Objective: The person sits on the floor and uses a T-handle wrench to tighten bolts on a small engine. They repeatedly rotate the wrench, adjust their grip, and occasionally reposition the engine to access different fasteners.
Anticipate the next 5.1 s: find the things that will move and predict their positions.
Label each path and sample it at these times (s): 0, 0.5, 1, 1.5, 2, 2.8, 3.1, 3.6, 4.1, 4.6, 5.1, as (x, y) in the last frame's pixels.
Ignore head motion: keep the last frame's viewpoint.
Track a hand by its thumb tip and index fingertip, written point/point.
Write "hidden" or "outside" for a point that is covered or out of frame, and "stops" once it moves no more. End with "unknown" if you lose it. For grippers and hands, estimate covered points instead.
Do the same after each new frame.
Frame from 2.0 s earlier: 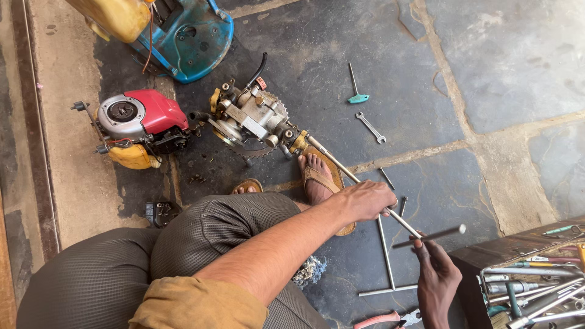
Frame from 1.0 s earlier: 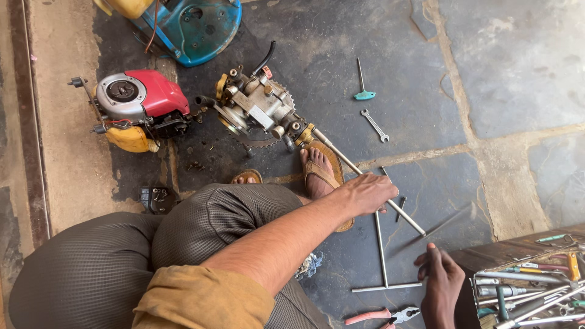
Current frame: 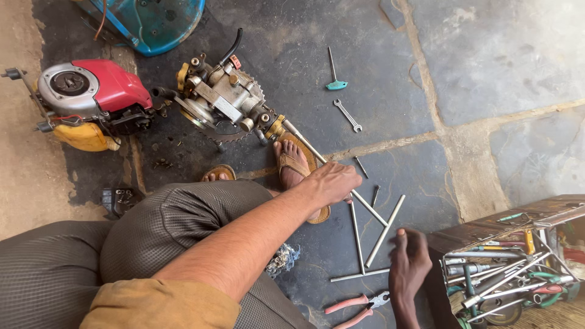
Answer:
long steel T-handle socket wrench: (342, 178) (344, 181) (345, 181) (342, 184) (342, 181) (339, 181) (342, 183) (353, 190) (342, 192) (339, 190) (337, 189)
left hand: (341, 186)/(336, 186) (340, 192)/(337, 185) (334, 181)/(336, 182) (332, 183)/(333, 180) (330, 175)/(334, 177) (327, 177)/(331, 178) (329, 178)/(333, 177) (347, 199)/(344, 189) (341, 202)/(339, 191) (339, 201)/(337, 191) (340, 201)/(341, 203)
right hand: (401, 232)/(399, 234) (389, 223)/(383, 233) (385, 231)/(389, 222) (373, 236)/(383, 225) (382, 240)/(404, 224) (384, 236)/(392, 222) (384, 227)/(378, 222) (400, 235)/(388, 240) (394, 234)/(386, 236) (389, 233)/(386, 231) (393, 241)/(384, 245)

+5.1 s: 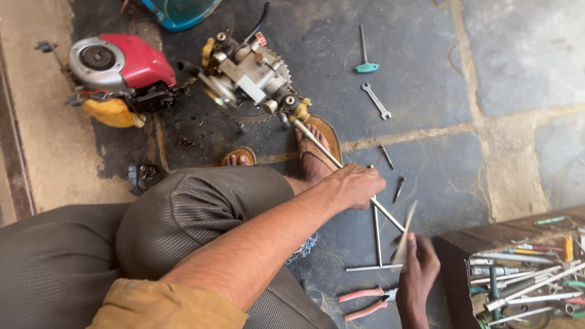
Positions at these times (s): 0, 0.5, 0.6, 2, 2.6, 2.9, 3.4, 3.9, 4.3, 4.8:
long steel T-handle socket wrench: (355, 179) (357, 182) (357, 181) (362, 178) (359, 177) (359, 175) (347, 174) (352, 194) (358, 180) (368, 195)
silver metal pump assembly with brass fittings: (250, 75) (250, 75) (250, 75) (250, 75) (250, 75) (250, 75) (250, 75) (247, 67) (235, 65) (234, 65)
left hand: (357, 191)/(358, 194) (358, 197)/(361, 194) (356, 191)/(360, 191) (355, 186)/(357, 189) (354, 188)/(359, 187) (358, 191)/(360, 188) (327, 91)/(323, 65) (291, 80)/(263, 45) stops
right hand: (410, 237)/(400, 240) (414, 232)/(404, 238) (417, 235)/(407, 246) (422, 220)/(403, 236) (422, 218)/(406, 231) (386, 225)/(405, 207) (377, 214)/(380, 205) (387, 220)/(384, 230) (400, 205)/(420, 207) (417, 221)/(419, 219)

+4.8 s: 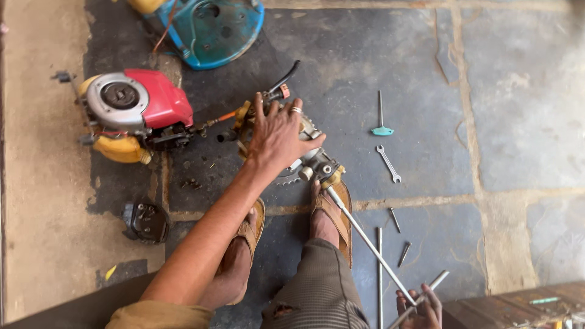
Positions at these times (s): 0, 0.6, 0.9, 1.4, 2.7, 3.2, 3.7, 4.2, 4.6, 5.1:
long steel T-handle socket wrench: (373, 248) (368, 246) (365, 250) (366, 236) (368, 239) (374, 236) (363, 233) (390, 238) (378, 240) (368, 246)
right hand: (422, 284)/(422, 279) (400, 288)/(400, 298) (401, 280)/(396, 293) (395, 264)/(397, 268) (406, 279)/(407, 291) (419, 266)/(439, 274) (396, 256)/(403, 262) (459, 287)/(467, 270) (415, 277)/(419, 292) (410, 279)/(414, 304)

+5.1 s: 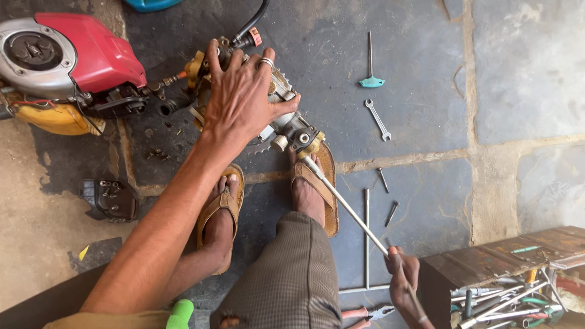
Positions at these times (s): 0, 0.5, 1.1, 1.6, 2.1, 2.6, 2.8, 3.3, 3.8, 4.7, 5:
long steel T-handle socket wrench: (353, 213) (338, 217) (364, 206) (367, 206) (361, 210) (372, 203) (375, 205) (371, 203) (383, 196) (383, 198) (374, 199)
left hand: (297, 103)/(265, 51) (296, 103)/(266, 45) (294, 101)/(266, 47) (296, 100)/(267, 42) (303, 108)/(276, 50) (302, 101)/(273, 43) stops
right hand: (394, 246)/(397, 269) (378, 262)/(372, 272) (399, 261)/(389, 255) (402, 256)/(401, 245) (404, 250)/(401, 251) (429, 262)/(416, 252) (416, 284)/(426, 235) (408, 252)/(408, 265) (425, 236)/(441, 242) (433, 262)/(451, 244) (407, 251)/(414, 256)

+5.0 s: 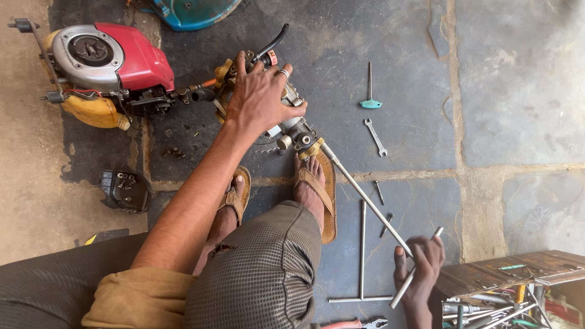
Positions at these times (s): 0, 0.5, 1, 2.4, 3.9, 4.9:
long steel T-handle socket wrench: (367, 200) (357, 200) (367, 195) (370, 197) (355, 191) (348, 208)
silver metal pump assembly with brass fittings: (268, 107) (266, 107) (267, 105) (266, 102) (256, 104) (255, 103)
left hand: (307, 111)/(287, 62) (306, 110)/(287, 60) (305, 108)/(285, 59) (305, 103)/(283, 57) (294, 103)/(271, 61) (294, 100)/(269, 56)
right hand: (397, 246)/(404, 253) (396, 242)/(392, 252) (408, 227)/(429, 240) (399, 242)/(408, 231) (386, 231)/(377, 244) (374, 257)/(377, 246)

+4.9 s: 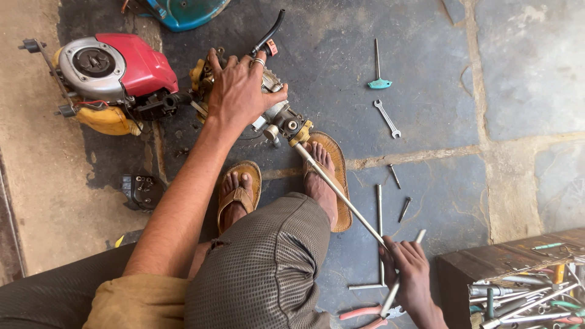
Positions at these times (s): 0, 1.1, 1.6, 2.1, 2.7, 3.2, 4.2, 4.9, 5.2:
long steel T-handle socket wrench: (346, 201) (348, 200) (431, 206) (436, 214) stops
silver metal pump assembly with brass fittings: (250, 99) (249, 91) (254, 94) (246, 87) (247, 98) (236, 110) (234, 112) (242, 104) (237, 104)
left hand: (289, 92)/(260, 49) (283, 86)/(259, 49) (284, 83)/(259, 60) (232, 46)/(211, 74) (209, 93)/(207, 116) (260, 151)/(268, 154) (264, 141)/(261, 147) (256, 136)/(247, 132) (259, 150)/(237, 138)
right hand: (383, 249)/(386, 238) (386, 250)/(386, 257) (410, 267)/(410, 269) (407, 270)/(412, 267) (386, 247)/(396, 235) (303, 187)/(313, 148) (269, 165)/(278, 131) (276, 157)/(284, 134) (276, 161)/(280, 132)

